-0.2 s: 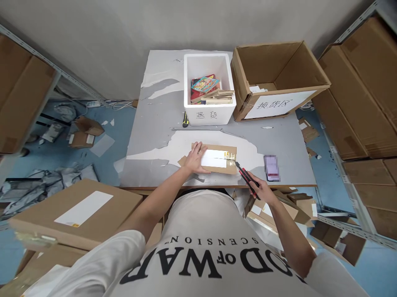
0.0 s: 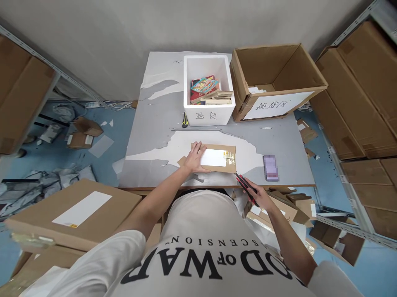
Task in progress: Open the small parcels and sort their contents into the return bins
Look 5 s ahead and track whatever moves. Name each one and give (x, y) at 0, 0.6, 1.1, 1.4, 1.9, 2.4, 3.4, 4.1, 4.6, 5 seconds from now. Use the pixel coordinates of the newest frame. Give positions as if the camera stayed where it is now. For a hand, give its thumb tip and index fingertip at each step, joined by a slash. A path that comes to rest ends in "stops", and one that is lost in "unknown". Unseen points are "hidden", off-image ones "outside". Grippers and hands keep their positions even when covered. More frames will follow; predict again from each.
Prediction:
red and black utility knife: (246, 188) (242, 174) (242, 160) (238, 139) (227, 133) (241, 157) (245, 150) (243, 149) (241, 164) (241, 165)
left hand: (210, 172)/(206, 146) (194, 143)/(193, 139) (192, 146)/(192, 144) (194, 159)/(193, 157) (203, 173)/(201, 170) (193, 149)/(193, 150) (191, 146)/(189, 145) (193, 160)/(188, 148) (209, 169)/(204, 144) (209, 169)/(203, 144)
right hand: (247, 186)/(243, 176) (243, 175)/(242, 171) (244, 160)/(242, 158) (237, 136)/(237, 137) (224, 131)/(226, 132) (241, 157)/(240, 155) (246, 149)/(243, 148) (242, 150)/(241, 148) (242, 168)/(244, 159) (241, 168)/(243, 159)

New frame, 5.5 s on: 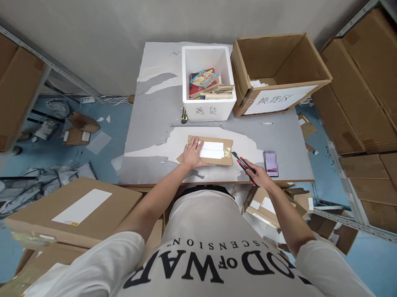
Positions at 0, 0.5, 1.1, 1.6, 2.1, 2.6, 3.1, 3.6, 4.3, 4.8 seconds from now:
red and black utility knife: (244, 167) (247, 175) (245, 163) (243, 163) (244, 177) (245, 159) (239, 155) (240, 159) (241, 164) (241, 164)
left hand: (209, 166)/(203, 142) (209, 167)/(204, 143) (210, 167)/(203, 143) (209, 166)/(203, 143) (210, 167)/(203, 142) (206, 164)/(206, 153) (211, 176)/(209, 159) (210, 177)/(209, 160) (208, 178)/(210, 160) (191, 167)/(195, 142)
right hand: (245, 171)/(243, 159) (247, 177)/(243, 166) (245, 167)/(245, 157) (246, 170)/(242, 158) (247, 181)/(243, 169) (248, 171)/(247, 157) (241, 164)/(242, 154) (222, 150)/(215, 143) (223, 132)/(228, 128) (216, 165)/(215, 151)

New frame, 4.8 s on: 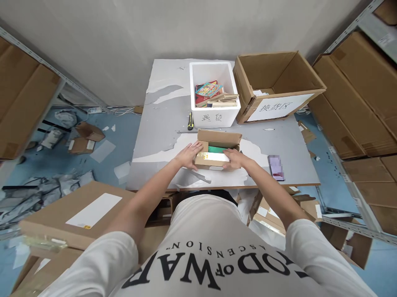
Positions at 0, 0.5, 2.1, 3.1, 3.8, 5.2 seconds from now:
small cardboard parcel: (218, 153) (218, 154) (219, 157) (221, 156) (218, 156) (220, 135)
green and white product box: (217, 150) (217, 150) (218, 152) (214, 151) (222, 152) (241, 144)
right hand: (224, 168)/(223, 154) (230, 164)/(229, 162) (228, 168)/(233, 148) (220, 160)/(219, 147) (205, 158)/(201, 154) (241, 155)/(248, 147)

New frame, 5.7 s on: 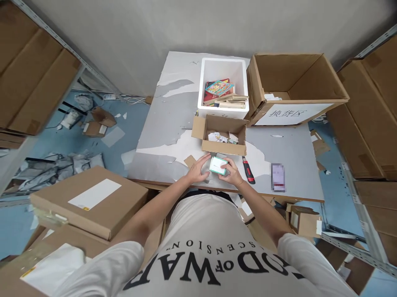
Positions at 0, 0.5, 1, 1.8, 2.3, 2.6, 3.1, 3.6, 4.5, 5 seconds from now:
green and white product box: (218, 165) (218, 166) (220, 168) (220, 168) (220, 168) (222, 170) (223, 170) (219, 170) (221, 170) (224, 171)
cream thermos bottle: hidden hidden hidden hidden hidden hidden (222, 168) (220, 168) (222, 166) (234, 146)
left hand: (211, 170)/(212, 155) (218, 177)/(216, 159) (219, 179)/(215, 154) (219, 176)/(220, 158) (216, 174)/(219, 158) (223, 163)/(221, 158) (218, 167)/(220, 158) (217, 172)/(220, 159) (223, 177)/(220, 158) (227, 181)/(216, 155)
right hand: (220, 174)/(222, 170) (221, 172)/(220, 161) (224, 154)/(224, 154) (223, 180)/(219, 180) (225, 177)/(220, 173) (224, 174)/(222, 166) (234, 171)/(228, 169) (218, 174)/(224, 163) (223, 173)/(224, 161) (242, 147)/(245, 131)

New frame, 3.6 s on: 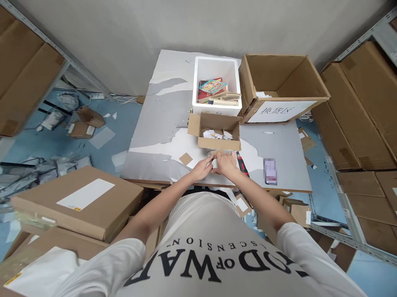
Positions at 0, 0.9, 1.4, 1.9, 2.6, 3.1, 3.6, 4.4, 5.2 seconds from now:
green and white product box: (215, 164) (216, 165) (219, 165) (224, 166) stops
cream thermos bottle: (215, 163) (218, 161) (229, 139) (224, 127) (221, 136) (225, 143) (227, 144) (230, 143) (235, 146)
left hand: (213, 167)/(215, 155) (219, 172)/(215, 154) (223, 176)/(211, 151) unknown
right hand: (214, 169)/(219, 159) (219, 167)/(219, 156) (236, 139)/(238, 124) (240, 146)/(236, 140) (239, 150)/(235, 142) (230, 126)/(233, 117) (237, 119)/(233, 116) (244, 116)/(240, 116) (262, 122)/(244, 113)

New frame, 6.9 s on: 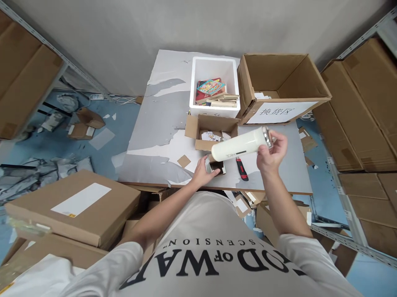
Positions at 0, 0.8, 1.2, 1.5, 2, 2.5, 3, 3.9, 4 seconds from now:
cream thermos bottle: (241, 144) (220, 170) (215, 171) (216, 171) (218, 172) hidden hidden hidden hidden
left hand: (217, 171)/(209, 157) (210, 170)/(211, 162) (208, 171)/(211, 165) (210, 172)/(211, 168) (216, 178)/(214, 169) (216, 180)/(218, 171) (215, 179)/(218, 169) (214, 179)/(216, 168) (214, 181)/(215, 166)
right hand: (259, 146)/(267, 131) (222, 178)/(221, 168) (219, 174)/(218, 170) (222, 171)/(220, 172) (228, 173)/(225, 171) (218, 180)/(223, 162) (219, 178)/(225, 157) (219, 180)/(217, 173) (220, 180)/(217, 173)

